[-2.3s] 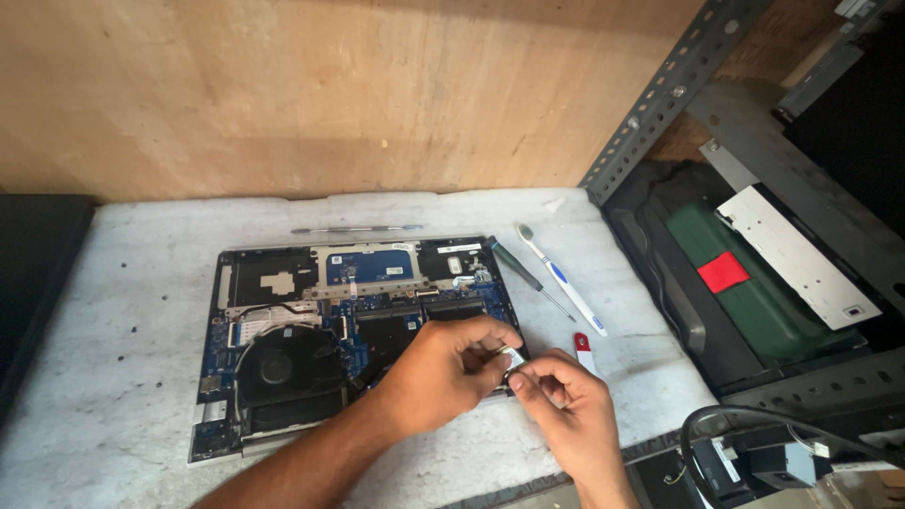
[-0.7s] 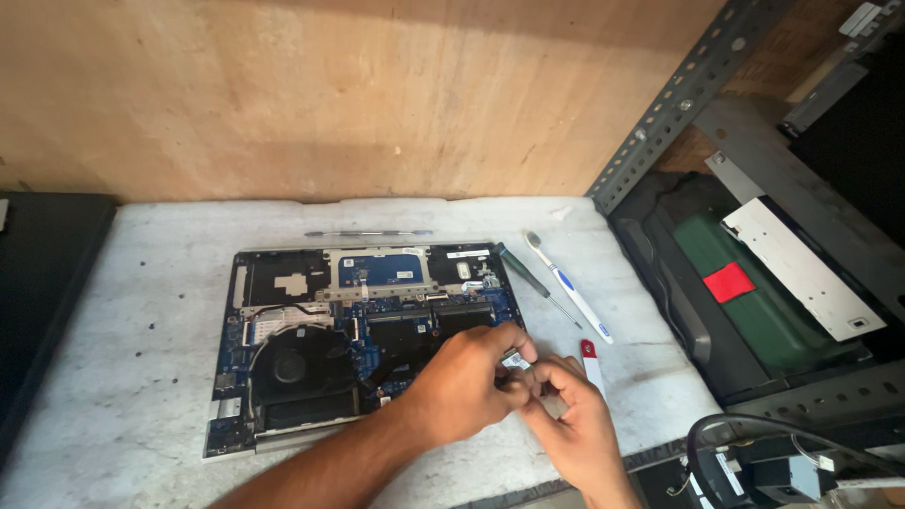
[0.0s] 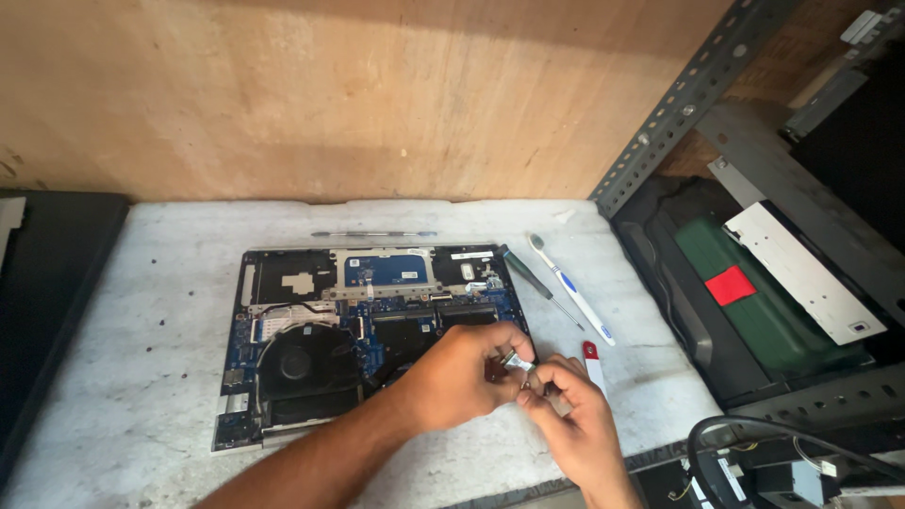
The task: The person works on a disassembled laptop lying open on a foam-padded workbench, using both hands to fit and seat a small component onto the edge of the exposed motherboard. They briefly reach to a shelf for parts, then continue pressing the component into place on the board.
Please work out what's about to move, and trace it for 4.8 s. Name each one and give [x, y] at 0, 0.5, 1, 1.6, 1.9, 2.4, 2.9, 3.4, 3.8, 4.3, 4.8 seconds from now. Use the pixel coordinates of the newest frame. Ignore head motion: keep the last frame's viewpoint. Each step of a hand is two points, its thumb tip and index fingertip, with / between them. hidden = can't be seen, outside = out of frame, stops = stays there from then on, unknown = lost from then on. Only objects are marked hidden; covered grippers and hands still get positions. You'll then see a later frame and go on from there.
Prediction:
small Wi-Fi card with white label: [516, 362] [520, 358] [522, 360] [521, 351] [518, 345] [512, 338] [514, 360] hidden hidden hidden hidden
left hand: [522, 389]/[525, 360] [510, 355]/[520, 349] [513, 362]/[525, 339] [516, 348]/[518, 333] [515, 343]/[521, 325] [503, 354]/[517, 334] [517, 372]/[524, 359] [510, 378]/[516, 370] [504, 377]/[511, 373] [491, 366]/[492, 356] [487, 334]/[497, 329]
right hand: [522, 398]/[529, 394] [523, 394]/[530, 396] [524, 392]/[529, 392] [529, 383]/[524, 382] [531, 381]/[527, 377] [534, 383]/[528, 370] [526, 392]/[531, 363] [529, 393]/[534, 369] [526, 399]/[532, 372] [533, 396]/[548, 380] [562, 381]/[571, 361]

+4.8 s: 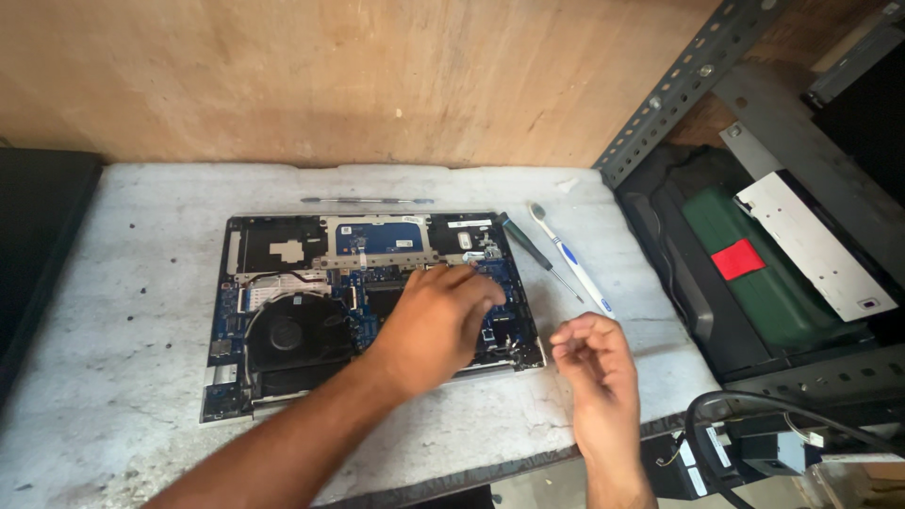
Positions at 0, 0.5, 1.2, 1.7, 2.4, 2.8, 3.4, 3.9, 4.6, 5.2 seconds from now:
left hand: [484, 305]/[495, 300] [460, 272]/[461, 269] [499, 346]/[486, 342] [497, 344]/[484, 343] [498, 349]/[482, 347] [512, 338]/[497, 340] [506, 341]/[503, 344] [496, 349]/[503, 352] [502, 359]/[502, 355] [501, 347]/[497, 341]
right hand: [560, 354]/[570, 333] [547, 352]/[542, 341] [539, 360]/[533, 351] [532, 373]/[520, 360] [540, 367]/[530, 356] [533, 359]/[531, 348] [515, 365]/[518, 353] [517, 367]/[522, 365] [519, 367]/[520, 365] [522, 373]/[513, 352]

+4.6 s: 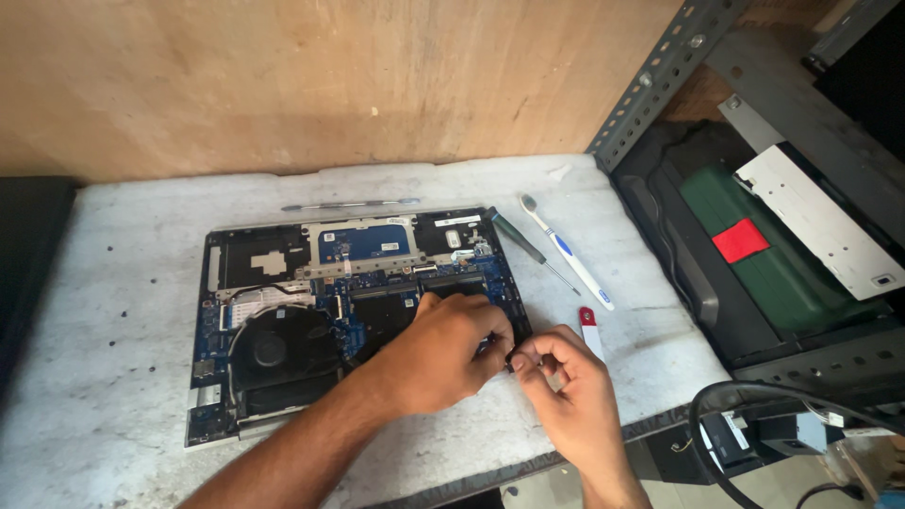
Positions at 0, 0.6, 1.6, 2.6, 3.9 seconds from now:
left hand: [497, 358]/[498, 354] [496, 346]/[492, 339] [498, 369]/[489, 359] [488, 358]/[479, 351] [537, 318]/[543, 280]
right hand: [517, 364]/[518, 362] [520, 370]/[509, 349] [532, 350]/[537, 347] [526, 356]/[528, 351] [519, 329]/[515, 313]

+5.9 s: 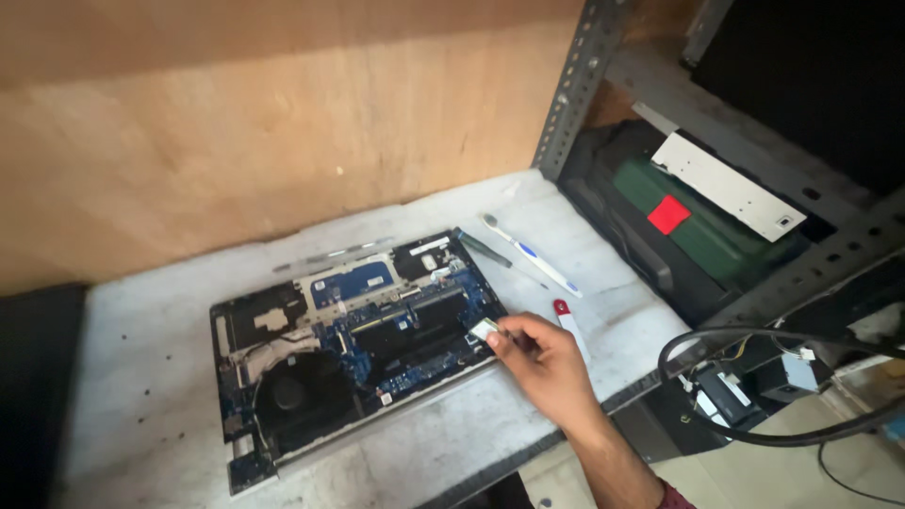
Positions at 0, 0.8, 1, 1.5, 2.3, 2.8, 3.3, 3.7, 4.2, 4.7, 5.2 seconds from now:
small Wi-Fi card with white label: [484, 329] [491, 315] [488, 313] [476, 304] [480, 318] [485, 325] [479, 328] [478, 322] hidden hidden hidden
right hand: [491, 341]/[493, 338] [500, 324]/[496, 325] [505, 324]/[496, 322] [504, 345]/[507, 318] [497, 353]/[500, 349] [497, 351]/[502, 346] [496, 360]/[501, 344] [500, 358]/[501, 334] [512, 356]/[516, 334] stops

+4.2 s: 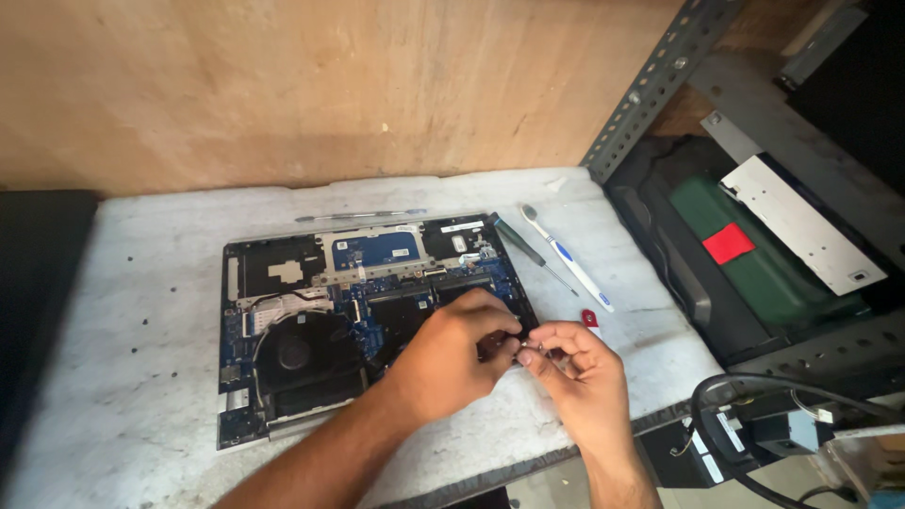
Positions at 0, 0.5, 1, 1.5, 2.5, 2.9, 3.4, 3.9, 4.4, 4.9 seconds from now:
left hand: [511, 347]/[516, 334] [517, 357]/[516, 346] [511, 350]/[511, 349] [515, 353]/[511, 345] [501, 328]/[516, 305] [496, 321]/[506, 298] [504, 324]/[515, 305] [512, 333]/[512, 308] [513, 339]/[516, 316] [517, 346]/[517, 322]
right hand: [525, 358]/[533, 337] [524, 361]/[534, 341] [524, 361]/[532, 342] [522, 361]/[532, 336] [518, 362]/[527, 334] [513, 373]/[521, 353] [517, 367]/[520, 345] [530, 361]/[536, 343] [527, 370]/[551, 348] [525, 372]/[552, 356]

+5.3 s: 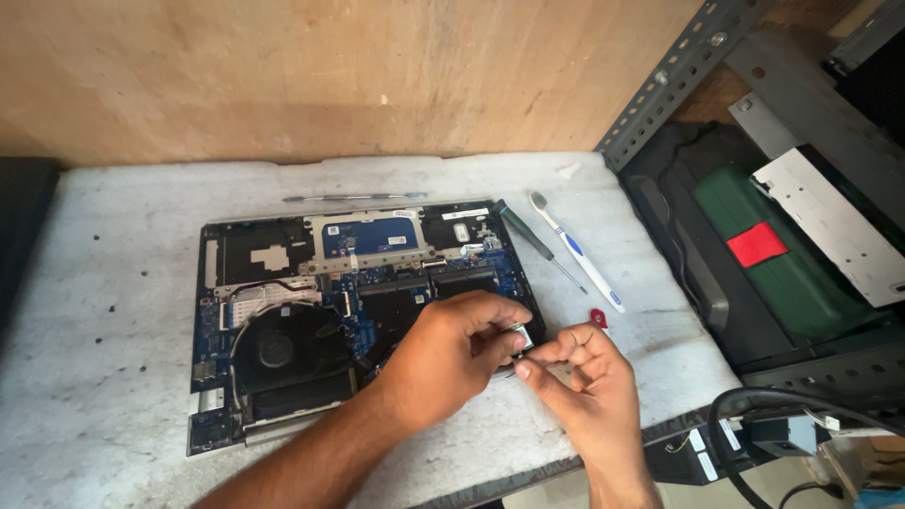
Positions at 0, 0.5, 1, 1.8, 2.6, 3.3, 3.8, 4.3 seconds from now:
left hand: [520, 346]/[524, 320] [521, 347]/[525, 320] [523, 346]/[524, 320] [523, 347]/[524, 322] [523, 367]/[529, 325] [522, 361]/[525, 314] [516, 347]/[518, 318] [521, 360]/[519, 324]

